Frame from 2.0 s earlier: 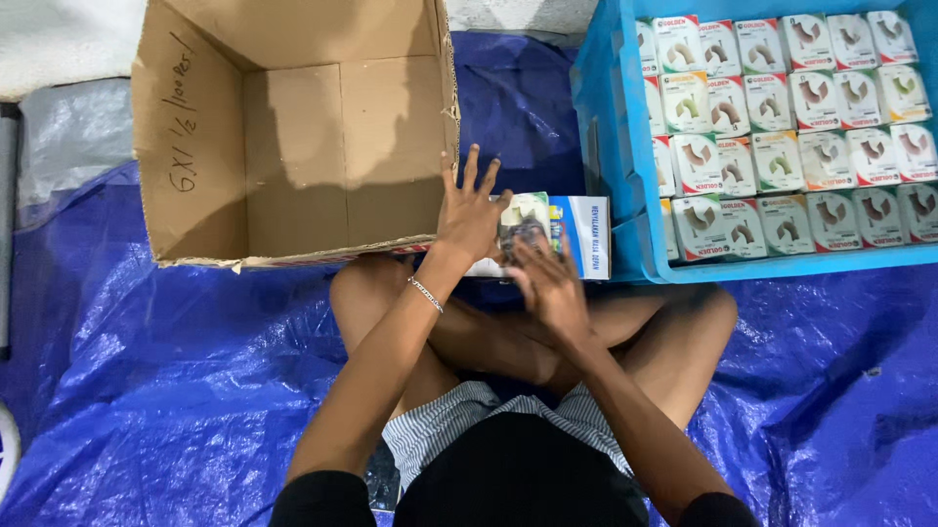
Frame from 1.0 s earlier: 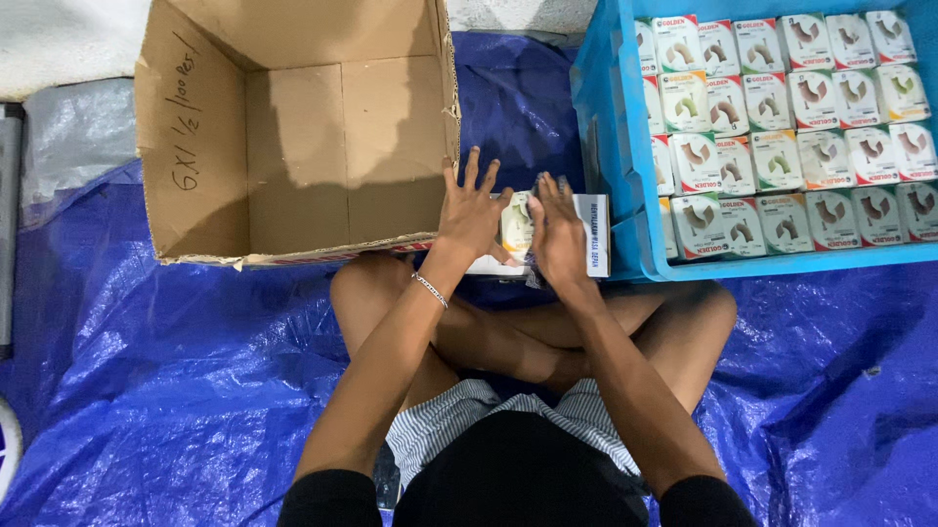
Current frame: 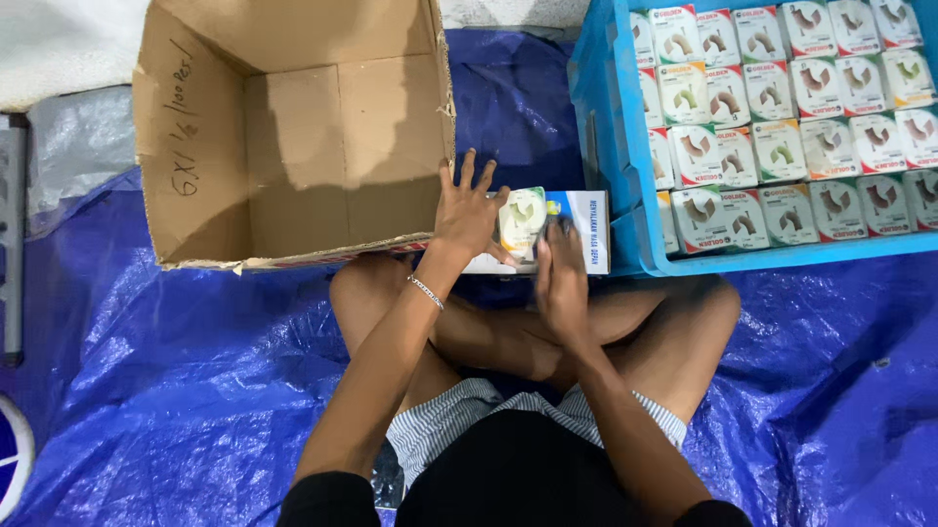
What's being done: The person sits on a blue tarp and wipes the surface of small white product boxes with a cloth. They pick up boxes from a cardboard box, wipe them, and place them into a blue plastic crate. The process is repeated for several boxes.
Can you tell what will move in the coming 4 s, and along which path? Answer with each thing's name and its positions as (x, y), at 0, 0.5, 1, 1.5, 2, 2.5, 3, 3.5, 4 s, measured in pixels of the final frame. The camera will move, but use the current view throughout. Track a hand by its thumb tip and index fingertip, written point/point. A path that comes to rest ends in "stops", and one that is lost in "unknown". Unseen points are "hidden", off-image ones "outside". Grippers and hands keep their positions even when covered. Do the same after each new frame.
dark blue-grey patterned cloth: (551, 234) (557, 200) (558, 205) (562, 243) (563, 220) (580, 224) (573, 214) (576, 212) (569, 233)
left hand: (511, 264)/(507, 192) (510, 261)/(509, 193) (511, 262)/(510, 192) (514, 264)/(510, 195) (513, 261)/(507, 196) (527, 250)/(507, 189) (513, 242)/(519, 196) (509, 244)/(527, 202) (511, 241)/(528, 201)
right hand: (538, 244)/(549, 220) (541, 200)/(547, 180) (542, 204)/(545, 187) (550, 260)/(553, 239) (541, 227)/(548, 201) (568, 232)/(570, 210) (557, 218)/(556, 200) (565, 206)/(560, 191) (551, 240)/(558, 216)

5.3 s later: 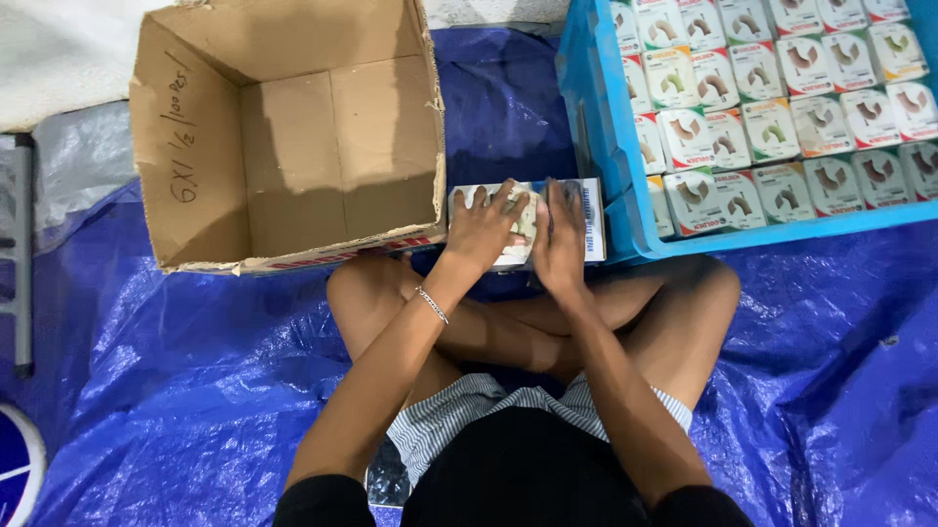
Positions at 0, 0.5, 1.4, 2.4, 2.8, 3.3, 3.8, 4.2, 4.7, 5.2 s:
dark blue-grey patterned cloth: (564, 201) (559, 206) (556, 237) (562, 243) (576, 224) (551, 206) (568, 234) (567, 221) (566, 237) (560, 233)
left hand: (519, 239)/(525, 201) (523, 240)/(525, 201) (534, 238)/(506, 182) (492, 252)/(492, 205) (525, 246)/(505, 212) (539, 263)/(503, 208) (535, 274)/(519, 204) (525, 281)/(519, 202) (524, 272)/(522, 201) (521, 274)/(518, 203)
right hand: (540, 206)/(550, 180) (539, 209)/(551, 185) (568, 238)/(569, 211) (507, 263)/(500, 242) (575, 237)/(575, 206) (553, 214)/(546, 186) (539, 252)/(521, 238) (530, 229)/(523, 210) (542, 260)/(530, 242) (536, 251)/(518, 238)

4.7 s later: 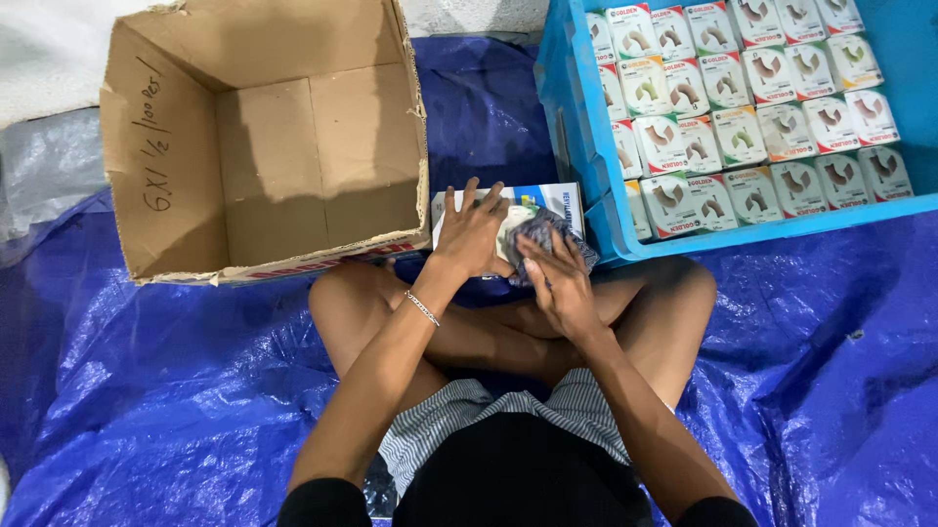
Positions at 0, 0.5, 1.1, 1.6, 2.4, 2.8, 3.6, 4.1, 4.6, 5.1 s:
small white product box with green and yellow print: (514, 230) (507, 228) (503, 235) (492, 208) (674, 56) (703, 17) (684, 22) stops
dark blue-grey patterned cloth: (548, 240) (543, 235) (537, 207) (526, 248) stops
left hand: (508, 275)/(505, 205) (505, 277)/(500, 207) (504, 269)/(487, 203) (487, 252)/(466, 169) (652, 117)/(647, 14) (674, 75)/outside (664, 53)/(659, 38) (658, 68)/(652, 57) (618, 137)/(605, 119) (565, 253)/(528, 191)
right hand: (526, 262)/(513, 245) (519, 254)/(502, 241) (526, 212)/(525, 187) (496, 282)/(515, 181) (695, 109)/(689, 2) (721, 54)/outside (689, 52)/(673, 27) (689, 65)/(679, 17) (619, 119)/(606, 98) (512, 225)/(510, 200)

